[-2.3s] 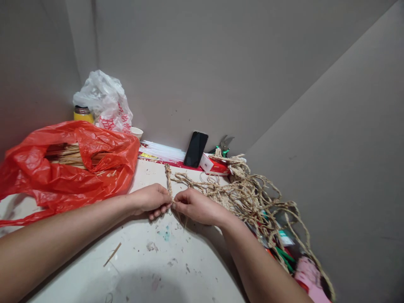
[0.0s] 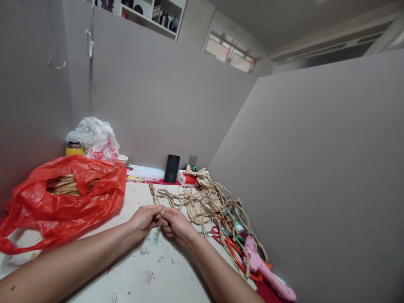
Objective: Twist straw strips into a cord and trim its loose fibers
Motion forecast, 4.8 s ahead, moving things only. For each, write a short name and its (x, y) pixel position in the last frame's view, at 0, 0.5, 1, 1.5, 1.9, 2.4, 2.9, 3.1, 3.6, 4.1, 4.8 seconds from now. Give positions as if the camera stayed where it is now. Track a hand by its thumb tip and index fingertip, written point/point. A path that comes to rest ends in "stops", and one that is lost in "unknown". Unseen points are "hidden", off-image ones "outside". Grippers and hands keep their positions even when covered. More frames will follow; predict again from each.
twisted straw cord: (157, 202) (156, 202) (155, 201) (157, 198) (156, 199) (155, 193) (162, 188) (162, 191) (153, 207) (156, 207) (160, 210)
left hand: (166, 208)/(165, 211) (163, 206)/(162, 209) (163, 207)/(161, 209) (162, 206)/(162, 206) (162, 207)/(162, 210) (157, 206)/(158, 208) (143, 181)/(142, 183) (147, 180)/(145, 183) (154, 189)/(148, 198) (161, 191)/(154, 197) (166, 194)/(160, 198)
right hand: (159, 210)/(160, 217) (161, 244)/(165, 252) (158, 217)/(164, 224) (166, 211)/(169, 216) (164, 195)/(163, 197) (150, 177)/(151, 177) (167, 179)/(165, 183) (161, 196)/(166, 195) (160, 218)/(155, 220) (161, 217)/(155, 222) (165, 218)/(159, 220)

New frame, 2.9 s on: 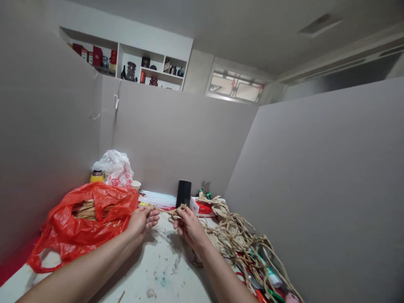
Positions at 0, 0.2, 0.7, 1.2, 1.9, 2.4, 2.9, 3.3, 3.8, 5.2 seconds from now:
twisted straw cord: (172, 215) (172, 220) (161, 236) (164, 236) (168, 240) (170, 248) (174, 242) (174, 242) (173, 243) (187, 222)
left hand: (153, 208)/(153, 209) (157, 206)/(155, 209) (162, 217)/(157, 226) (169, 218)/(163, 225) (174, 222)/(168, 226) (181, 236)/(174, 240) (180, 227)/(175, 233) (174, 222)/(171, 227) (167, 216)/(165, 222) (155, 209)/(152, 216)
right hand: (177, 207)/(175, 210) (170, 224)/(175, 224) (167, 249)/(162, 251) (169, 248)/(163, 254) (172, 249)/(167, 252) (171, 261)/(170, 263) (176, 250)/(175, 255) (181, 244)/(179, 247) (178, 247)/(178, 250) (218, 215)/(216, 220)

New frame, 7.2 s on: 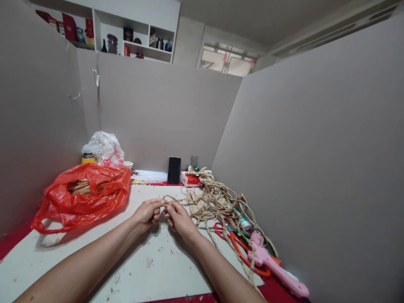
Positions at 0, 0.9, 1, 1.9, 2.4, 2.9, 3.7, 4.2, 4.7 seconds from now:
twisted straw cord: (169, 199) (167, 197) (167, 197) (166, 199) (165, 206) (171, 206) (176, 210) (174, 209) (167, 204)
left hand: (167, 201)/(165, 205) (165, 200)/(164, 203) (164, 200)/(163, 202) (165, 198)/(162, 204) (164, 209)/(163, 212) (169, 205)/(172, 209) (174, 208)/(176, 213) (175, 206)/(174, 209) (167, 201)/(164, 205)

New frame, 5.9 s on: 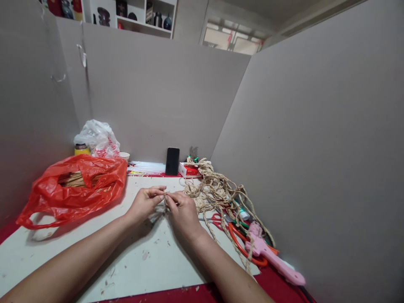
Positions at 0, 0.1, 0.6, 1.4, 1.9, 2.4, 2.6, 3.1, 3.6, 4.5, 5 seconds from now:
twisted straw cord: (165, 197) (166, 198) (165, 199) (163, 198) (165, 199) (163, 198) (163, 198) (166, 200) (169, 206) (169, 206) (177, 200)
left hand: (168, 197)/(168, 196) (167, 198)/(168, 197) (163, 201)/(167, 203) (164, 196)/(164, 200) (164, 204)/(168, 205) (164, 197)/(162, 203) (168, 199)/(165, 202) (166, 200)/(163, 202) (167, 198)/(170, 197) (169, 198)/(172, 197) (169, 205)/(170, 209)
right hand: (166, 197)/(161, 196) (166, 197)/(161, 197) (167, 199)/(162, 202) (166, 196)/(165, 199) (165, 201)/(163, 203) (165, 198)/(165, 200) (165, 197)/(164, 199) (168, 200)/(165, 204) (175, 195)/(173, 198) (173, 193)/(175, 201) (188, 181)/(189, 192)

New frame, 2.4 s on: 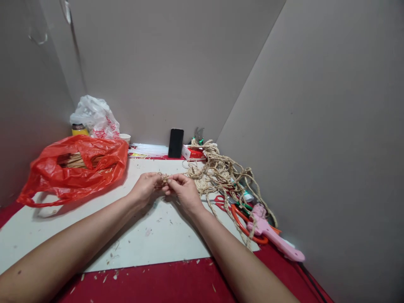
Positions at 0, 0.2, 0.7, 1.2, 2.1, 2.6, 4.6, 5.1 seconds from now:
twisted straw cord: (165, 179) (166, 180) (169, 182) (171, 188) (172, 188) (181, 182) (168, 168) (168, 168)
left hand: (166, 179)/(164, 185) (170, 180)/(167, 184) (168, 181)/(165, 183) (169, 179)/(172, 179) (171, 179)/(174, 179) (172, 186)/(172, 191) unknown
right hand: (167, 180)/(167, 181) (167, 179)/(166, 180) (170, 182)/(167, 186) (177, 176)/(176, 180) (176, 175)/(178, 183) (192, 162)/(193, 173) (233, 187)/(234, 179) (241, 182)/(242, 175)

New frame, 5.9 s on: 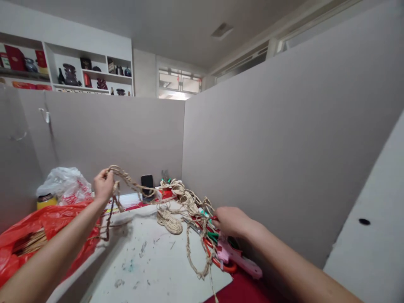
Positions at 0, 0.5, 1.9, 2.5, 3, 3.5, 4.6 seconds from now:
twisted straw cord: (117, 181) (104, 210) stops
small red scissors: (215, 223) (197, 201) (189, 214) (189, 217) (190, 216) (193, 214) (194, 210)
woven straw sole: (170, 222) (170, 222) (173, 231) (170, 234) (171, 240) (173, 239) (175, 238)
left hand: (112, 172)/(114, 172) (131, 199)/(130, 188) (171, 209)/(172, 214) (172, 215)/(171, 222) (176, 222)/(173, 232) (181, 223)/(178, 230) (182, 229)/(181, 232)
right hand: (210, 220)/(216, 224) (199, 198)/(192, 207) (178, 224)/(184, 221) (179, 222)/(183, 223) (178, 222)/(184, 224) (182, 220)/(187, 222) (185, 217)/(191, 220)

